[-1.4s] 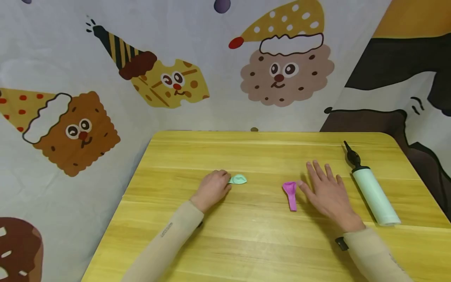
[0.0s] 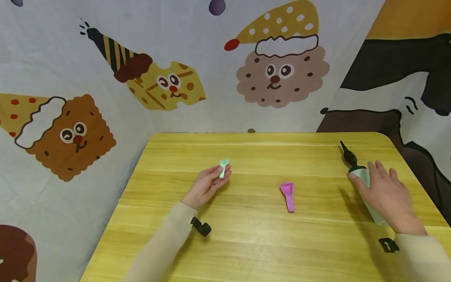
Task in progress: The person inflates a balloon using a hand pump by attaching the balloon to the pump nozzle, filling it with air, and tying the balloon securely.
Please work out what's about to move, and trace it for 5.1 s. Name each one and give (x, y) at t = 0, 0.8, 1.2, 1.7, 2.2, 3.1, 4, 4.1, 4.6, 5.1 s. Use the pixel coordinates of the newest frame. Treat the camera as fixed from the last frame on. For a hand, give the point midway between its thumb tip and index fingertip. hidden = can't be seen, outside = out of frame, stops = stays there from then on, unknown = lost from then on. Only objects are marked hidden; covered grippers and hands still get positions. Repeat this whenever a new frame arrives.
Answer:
mint and black hand pump: (365, 185) (366, 186) (358, 185) (315, 194) (288, 204) (275, 205) (270, 204) (269, 204) (265, 202) (262, 201)
left hand: (224, 167) (226, 166) (227, 165) (227, 162) (228, 161) (232, 160) (238, 163) stops
right hand: (365, 169) (369, 192) (360, 188) (317, 191) (290, 203) (277, 203) (270, 205) (269, 205) (265, 202) (262, 200)

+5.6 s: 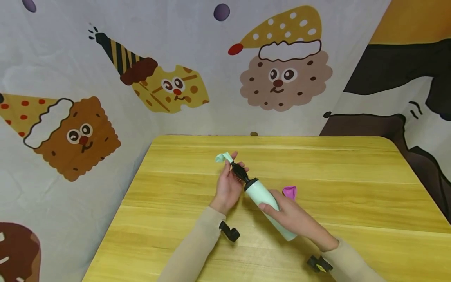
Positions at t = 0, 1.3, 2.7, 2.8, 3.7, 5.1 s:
mint green balloon: (223, 157) (217, 156) (215, 152) (215, 151) (217, 144) (219, 143)
mint and black hand pump: (263, 200) (256, 197) (250, 193) (248, 193) (253, 194) (253, 193)
left hand: (234, 158) (228, 156) (227, 154) (225, 154) (228, 157) (231, 156)
right hand: (264, 199) (258, 200) (252, 194) (251, 195) (254, 195) (255, 194)

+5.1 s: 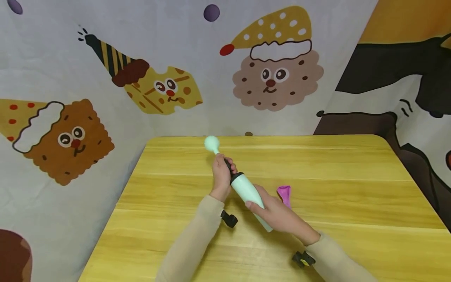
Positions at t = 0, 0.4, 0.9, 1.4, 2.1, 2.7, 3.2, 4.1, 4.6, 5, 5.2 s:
mint green balloon: (212, 143) (190, 140) (202, 141) (200, 140) (205, 144) (189, 138) (198, 144) (188, 144) (203, 147) (185, 139) (182, 142)
mint and black hand pump: (247, 193) (246, 201) (245, 197) (242, 195) (243, 196) (243, 199) (243, 201) (248, 206) (243, 197) (243, 198) (246, 203)
left hand: (225, 156) (205, 151) (216, 155) (213, 153) (219, 159) (205, 152) (212, 158) (203, 156) (218, 163) (202, 153) (199, 154)
right hand: (249, 194) (253, 206) (248, 200) (248, 198) (246, 199) (251, 204) (246, 204) (255, 211) (245, 198) (249, 202) (254, 208)

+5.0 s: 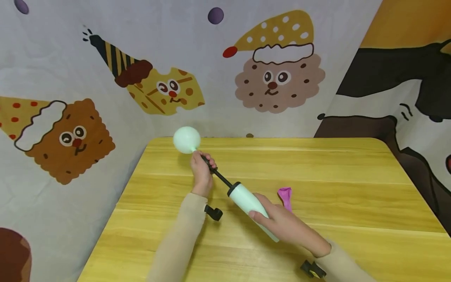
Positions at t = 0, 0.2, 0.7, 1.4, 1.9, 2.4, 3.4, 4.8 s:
mint green balloon: (187, 139) (184, 143) (203, 145) (189, 144) (200, 148) (181, 142) (201, 146) (194, 143)
left hand: (203, 154) (201, 155) (218, 161) (202, 158) (216, 164) (197, 155) (214, 160) (210, 158)

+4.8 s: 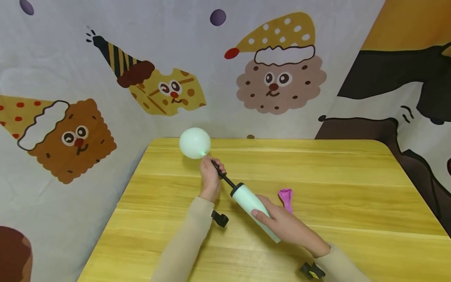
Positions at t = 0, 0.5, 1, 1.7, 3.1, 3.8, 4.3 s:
mint green balloon: (195, 143) (191, 148) (205, 148) (187, 148) (192, 144) (198, 145) (192, 140)
left hand: (211, 158) (209, 161) (220, 164) (205, 161) (210, 160) (212, 161) (208, 158)
right hand: (254, 203) (257, 213) (248, 198) (255, 213) (253, 210) (249, 201) (256, 209)

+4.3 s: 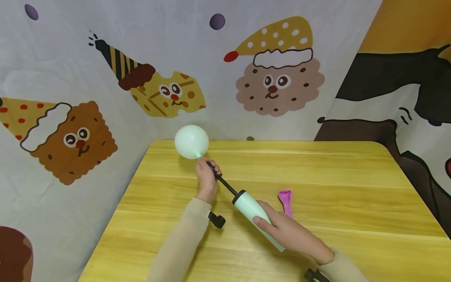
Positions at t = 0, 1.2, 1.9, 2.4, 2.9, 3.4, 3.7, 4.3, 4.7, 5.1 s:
mint green balloon: (192, 142) (185, 146) (201, 150) (180, 146) (192, 145) (196, 156) (180, 148) (197, 153) (199, 152) (178, 146)
mint and black hand pump: (247, 207) (247, 207) (241, 200) (248, 206) (243, 201) (241, 201) (246, 206) (241, 202) (239, 200) (246, 207)
left hand: (208, 160) (203, 161) (217, 167) (199, 158) (211, 163) (214, 168) (200, 162) (215, 169) (215, 168) (197, 159)
right hand: (256, 210) (254, 210) (244, 199) (257, 209) (248, 202) (246, 200) (254, 210) (244, 202) (243, 200) (254, 210)

